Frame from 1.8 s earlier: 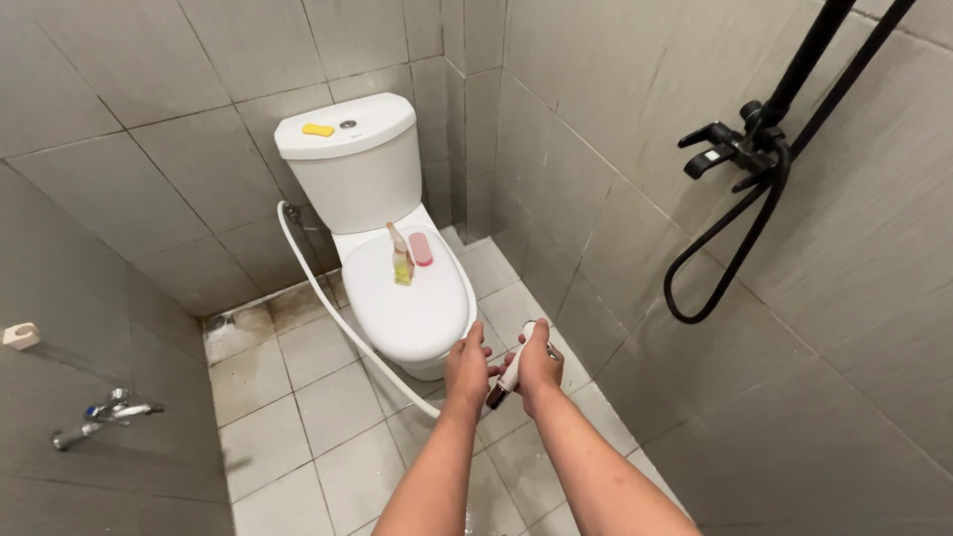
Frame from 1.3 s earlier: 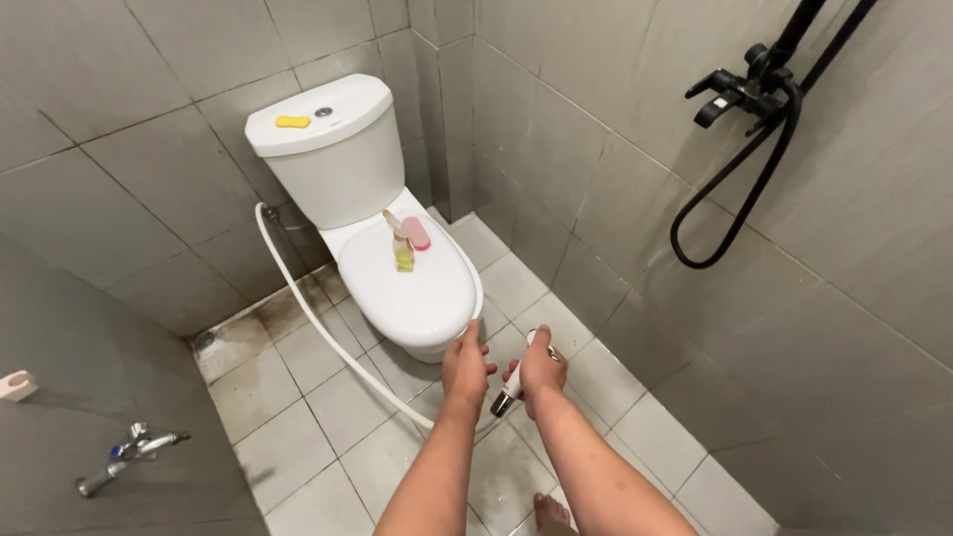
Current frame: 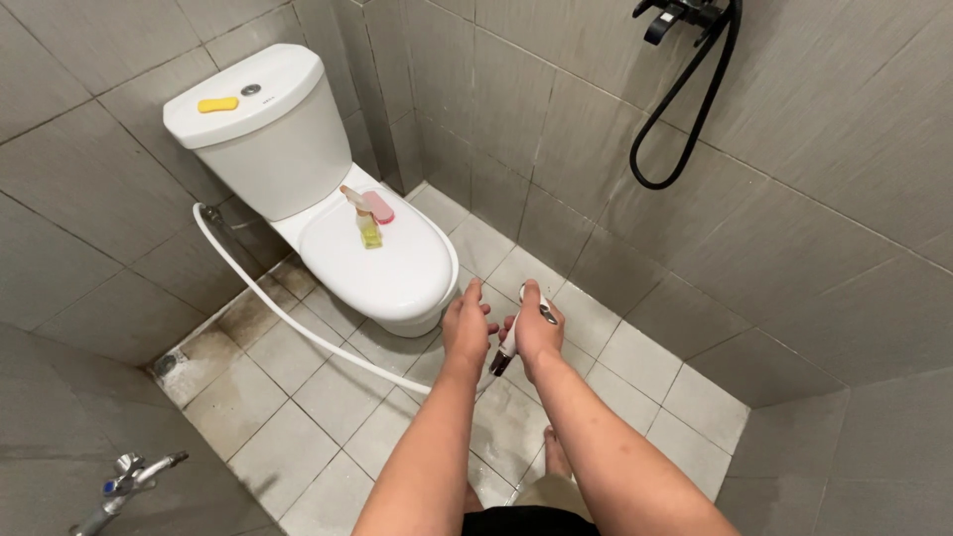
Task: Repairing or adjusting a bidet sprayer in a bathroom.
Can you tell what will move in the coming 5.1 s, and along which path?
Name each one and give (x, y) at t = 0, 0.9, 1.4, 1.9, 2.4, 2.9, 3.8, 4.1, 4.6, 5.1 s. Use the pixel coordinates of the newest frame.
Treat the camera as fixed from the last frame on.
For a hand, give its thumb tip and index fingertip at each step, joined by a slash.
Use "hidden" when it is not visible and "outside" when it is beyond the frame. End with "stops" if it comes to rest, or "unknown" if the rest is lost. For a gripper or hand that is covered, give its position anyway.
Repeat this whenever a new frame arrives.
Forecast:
white bidet sprayer with hose: (512, 335) (511, 335) (510, 333) (505, 328) (503, 322) (500, 314) (497, 302) (496, 301) (495, 290) (495, 292)
left hand: (476, 281)/(482, 298) (473, 279)/(479, 293) (471, 277)/(477, 288) (465, 276)/(473, 287) (462, 271)/(471, 286) (459, 265)/(467, 280) (453, 256)/(461, 272) (458, 257)/(463, 269) (474, 270)/(482, 267) (478, 266)/(489, 277)
right hand: (531, 282)/(517, 301) (529, 280)/(513, 300) (527, 277)/(512, 297) (517, 274)/(503, 294) (511, 267)/(497, 285) (508, 259)/(494, 280) (505, 249)/(493, 267) (504, 249)/(491, 270) (490, 254)/(482, 261) (487, 256)/(484, 248)

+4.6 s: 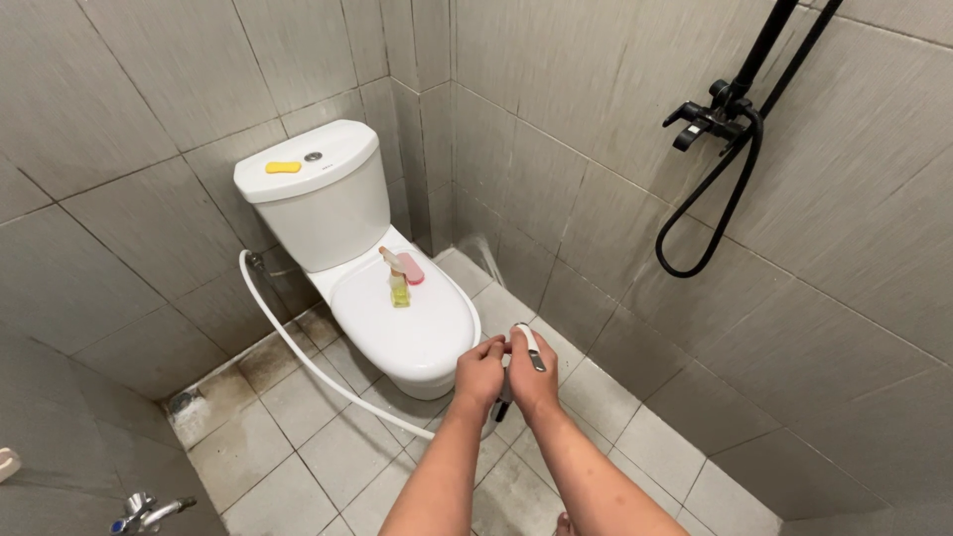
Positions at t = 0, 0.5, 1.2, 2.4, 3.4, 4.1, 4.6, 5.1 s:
white bidet sprayer with hose: (518, 365) (519, 367) (501, 321) (467, 195) (457, 192) (472, 166) (471, 148) (459, 137)
left hand: (499, 343)/(506, 341) (504, 339)/(513, 351) (503, 304)/(510, 333) (464, 160)/(472, 195) (452, 160)/(463, 186) (466, 146)/(474, 165) (468, 129)/(474, 147) (459, 123)/(462, 136)
right hand: (518, 330)/(508, 335) (514, 331)/(511, 323) (482, 322)/(497, 313) (463, 177)/(461, 173) (462, 184)/(461, 182) (473, 178)/(471, 176) (482, 179)/(479, 180) (466, 178)/(468, 180)

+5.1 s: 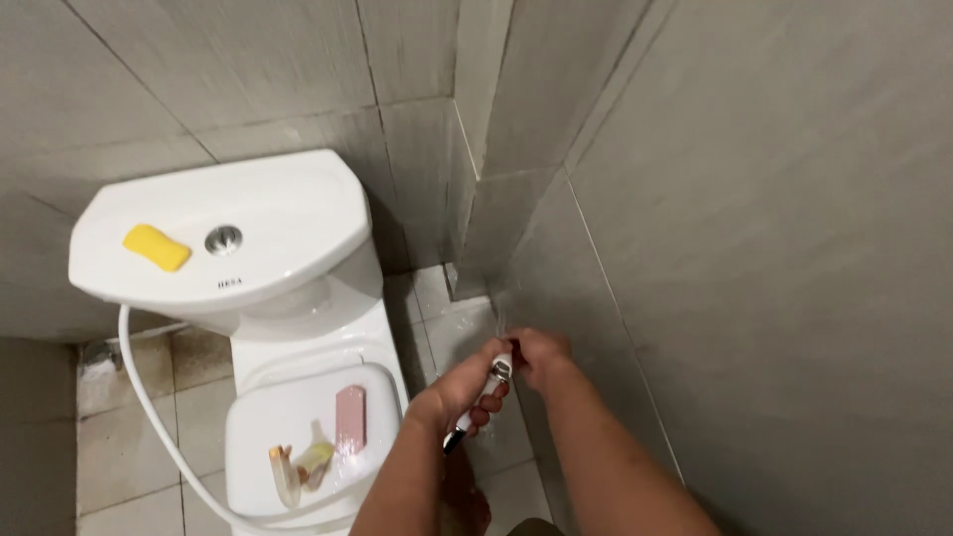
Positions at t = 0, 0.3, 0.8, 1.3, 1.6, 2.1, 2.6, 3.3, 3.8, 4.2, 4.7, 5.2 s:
white bidet sprayer with hose: (485, 390) (475, 354) (478, 323) (480, 319) (478, 311) (479, 312) (481, 315) (466, 325) (460, 341) (448, 325) (424, 335) (413, 323)
left hand: (509, 344)/(493, 392) (495, 313)/(484, 357) (505, 292)/(485, 326) (510, 287)/(486, 317) (509, 279)/(487, 311) (510, 282)/(486, 313) (512, 283)/(489, 315) (496, 292)/(474, 323) (488, 302)/(470, 335) (467, 284)/(456, 321) (450, 294)/(432, 331) (434, 286)/(419, 323)
right hand: (508, 331)/(509, 333) (517, 304)/(509, 310) (549, 264)/(538, 267) (552, 244)/(541, 251) (541, 244)/(530, 252) (546, 246)/(536, 253) (544, 246)/(535, 255) (530, 254)/(521, 263) (532, 266)/(524, 275) (517, 251)/(510, 262) (487, 238)/(482, 252) (474, 210)/(471, 222)

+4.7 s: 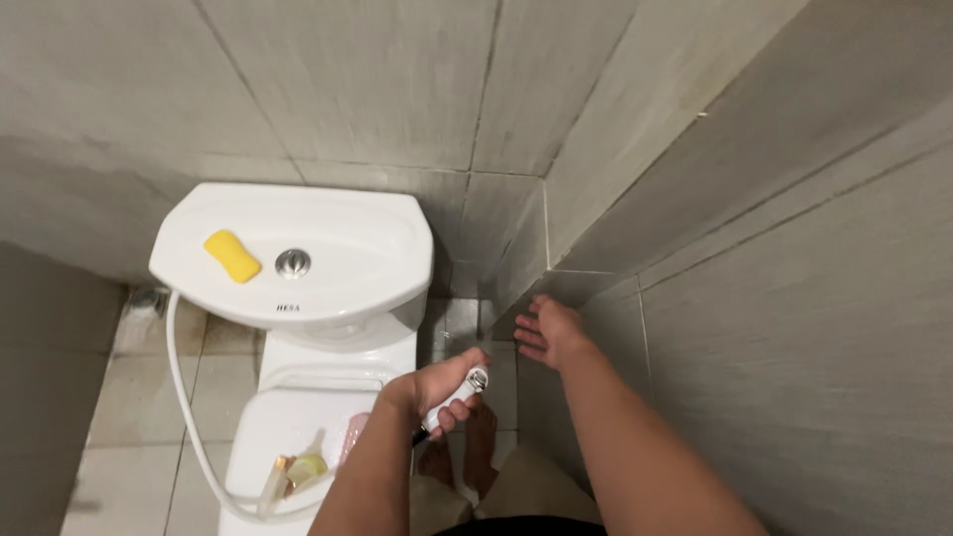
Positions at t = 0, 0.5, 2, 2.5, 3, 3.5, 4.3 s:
white bidet sprayer with hose: (456, 399) (448, 383) (451, 332) (428, 328) (413, 322) (381, 370) (398, 368)
left hand: (491, 362)/(465, 398) (477, 350)/(454, 385) (480, 295)/(458, 327) (460, 291)/(435, 325) (442, 282)/(422, 318) (409, 320)/(393, 363) (422, 318)/(405, 363)
right hand: (536, 298)/(527, 308) (531, 268)/(524, 277) (510, 244)/(492, 271) (532, 241)/(516, 256) (540, 246)/(522, 253) (530, 232)/(514, 250) (530, 230)/(512, 249)

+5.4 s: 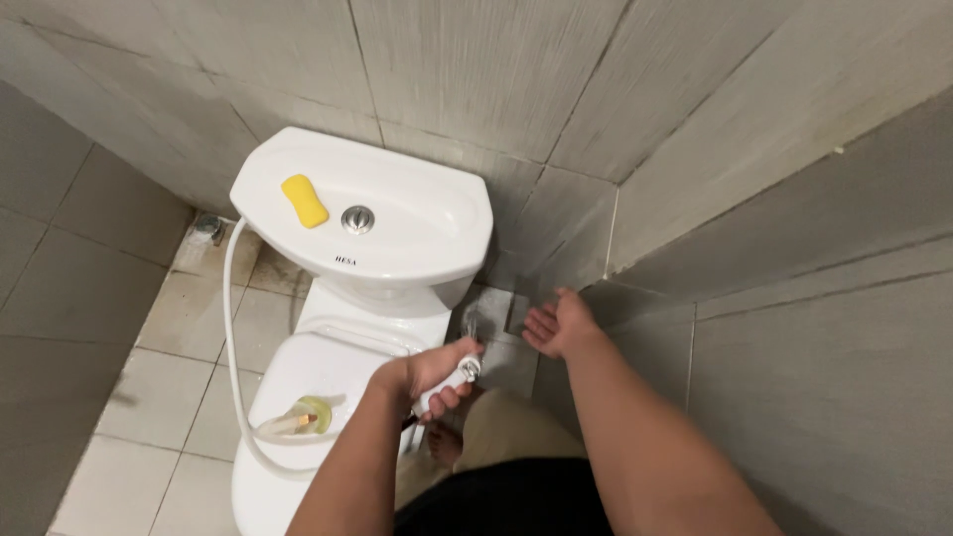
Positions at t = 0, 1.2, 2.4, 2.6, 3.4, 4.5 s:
white bidet sprayer with hose: (448, 387) (413, 452) (421, 475) (416, 478) outside outside
left hand: (483, 351)/(455, 385) (450, 411)/(421, 450) (464, 436)/(427, 474) (461, 441)/(424, 479) outside outside
right hand: (558, 288)/(542, 305) (526, 343)/(509, 351) (532, 365)/(512, 373) (528, 371)/(508, 377) (441, 458)/(444, 473) outside

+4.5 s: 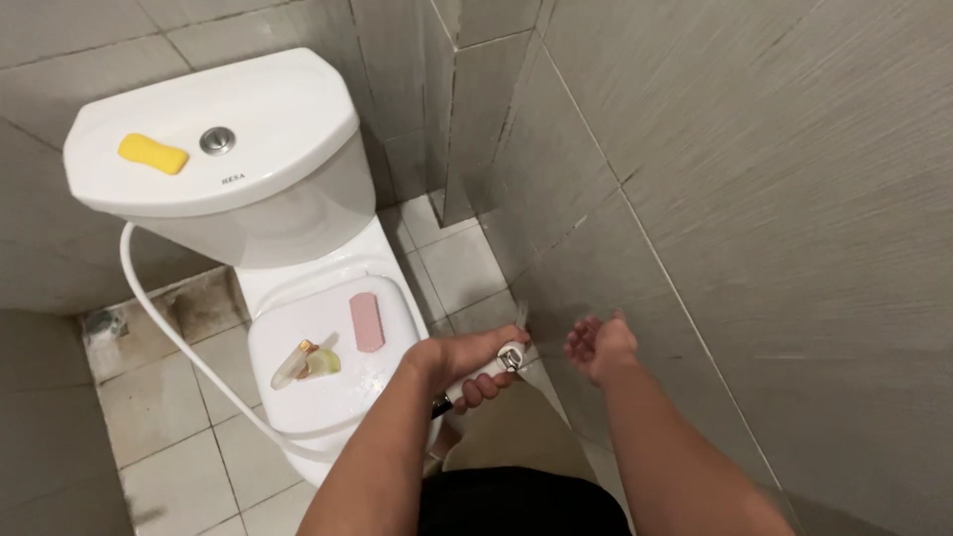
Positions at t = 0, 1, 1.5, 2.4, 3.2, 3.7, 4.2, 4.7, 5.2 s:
white bidet sprayer with hose: (484, 375) (466, 394) (471, 407) (513, 324) (514, 235) (507, 214) (504, 181) (509, 216) (479, 219)
left hand: (530, 339)/(493, 375) (510, 359)/(473, 395) (516, 373)/(482, 407) (545, 284)/(523, 324) (542, 205)/(519, 233) (536, 188)/(518, 213) (529, 154)/(513, 180) (529, 172)/(519, 212) (492, 165)/(486, 214)
right hand: (618, 313)/(588, 321) (604, 296)/(575, 309) (620, 320)/(591, 331) (606, 264)/(584, 279) (599, 217)/(587, 236) (591, 204)/(585, 206) (603, 221)/(598, 214) (514, 201)/(510, 209) (464, 184)/(475, 199)

